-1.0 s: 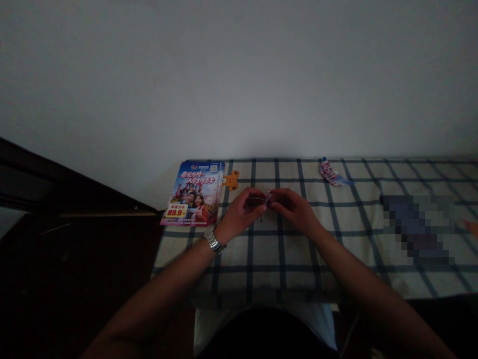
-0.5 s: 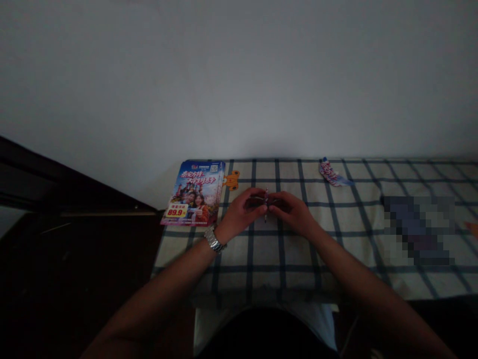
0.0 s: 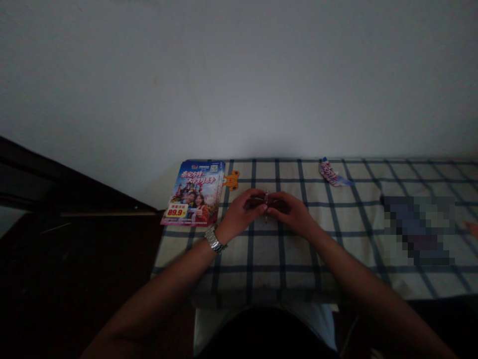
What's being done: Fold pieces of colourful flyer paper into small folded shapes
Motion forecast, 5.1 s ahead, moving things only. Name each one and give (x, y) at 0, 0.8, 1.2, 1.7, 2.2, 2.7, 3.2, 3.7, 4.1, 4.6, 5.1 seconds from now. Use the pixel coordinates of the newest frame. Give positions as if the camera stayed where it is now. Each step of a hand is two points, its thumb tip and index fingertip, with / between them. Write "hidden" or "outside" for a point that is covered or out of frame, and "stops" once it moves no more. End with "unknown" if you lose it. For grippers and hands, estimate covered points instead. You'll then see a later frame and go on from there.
folded colourful flyer paper boat: (267, 203) (265, 204) (266, 204) (268, 203) (268, 202) (267, 203) (266, 206) (266, 205) (265, 208) (265, 211) (267, 216)
left hand: (268, 207)/(266, 196) (263, 204)/(265, 194) (262, 204)/(265, 194) (260, 202)/(267, 196) (261, 204)/(270, 199) (264, 205)/(268, 199) (263, 202)/(260, 201) (261, 201)/(258, 199) (265, 203)/(263, 204) (266, 204)/(263, 207) (269, 209)/(266, 212)
right hand: (268, 212)/(267, 199) (271, 208)/(268, 197) (272, 206)/(267, 196) (275, 201)/(270, 195) (275, 201)/(271, 196) (268, 213)/(270, 198) (267, 217)/(270, 202) (268, 210)/(266, 207) (268, 211)/(267, 212) (268, 212)/(270, 216) (270, 210)/(273, 221)

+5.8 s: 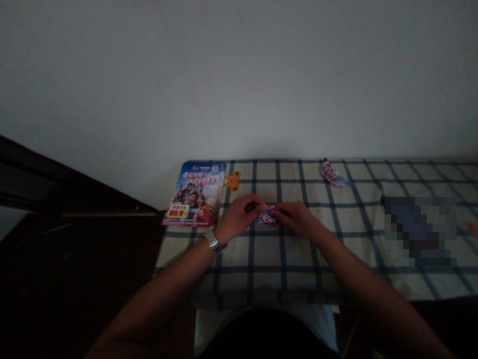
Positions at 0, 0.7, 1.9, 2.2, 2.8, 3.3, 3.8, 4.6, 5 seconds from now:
folded colourful flyer paper boat: (267, 214) (266, 209) (268, 211) (268, 212) (271, 206) (268, 206) (269, 206) (267, 203) (267, 203)
right hand: (270, 213)/(272, 222) (271, 212)/(270, 215) (270, 209)/(270, 210) (268, 215)/(268, 213) (269, 208)/(272, 210) (274, 206)/(271, 202) stops

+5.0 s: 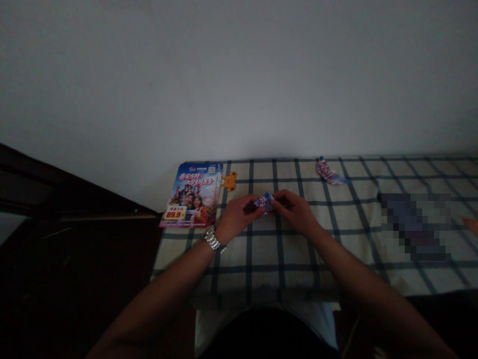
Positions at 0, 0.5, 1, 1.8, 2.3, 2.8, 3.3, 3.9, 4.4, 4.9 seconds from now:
left hand: (265, 209)/(263, 206) (265, 211)/(262, 207) (265, 209)/(263, 205) (262, 206)/(262, 206) (264, 208)/(263, 209) (258, 200)/(256, 199) (249, 192)/(247, 192) (245, 190)/(243, 192) (245, 190)/(242, 191) (259, 202)/(253, 194)
right hand: (271, 203)/(270, 201) (271, 205)/(270, 201) (271, 205)/(270, 204) (268, 210)/(265, 205) (268, 209)/(266, 209) (274, 201)/(274, 200) (278, 194)/(277, 192) (280, 191)/(282, 192) stops

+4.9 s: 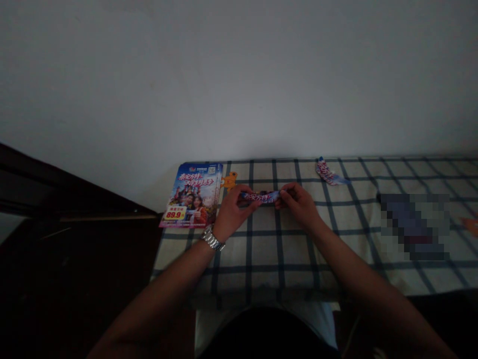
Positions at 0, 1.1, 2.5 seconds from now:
left hand: (259, 202)/(253, 194) (262, 206)/(259, 202) (259, 202)/(257, 200)
right hand: (281, 192)/(282, 192) (269, 207)/(269, 204) (267, 216)/(264, 201)

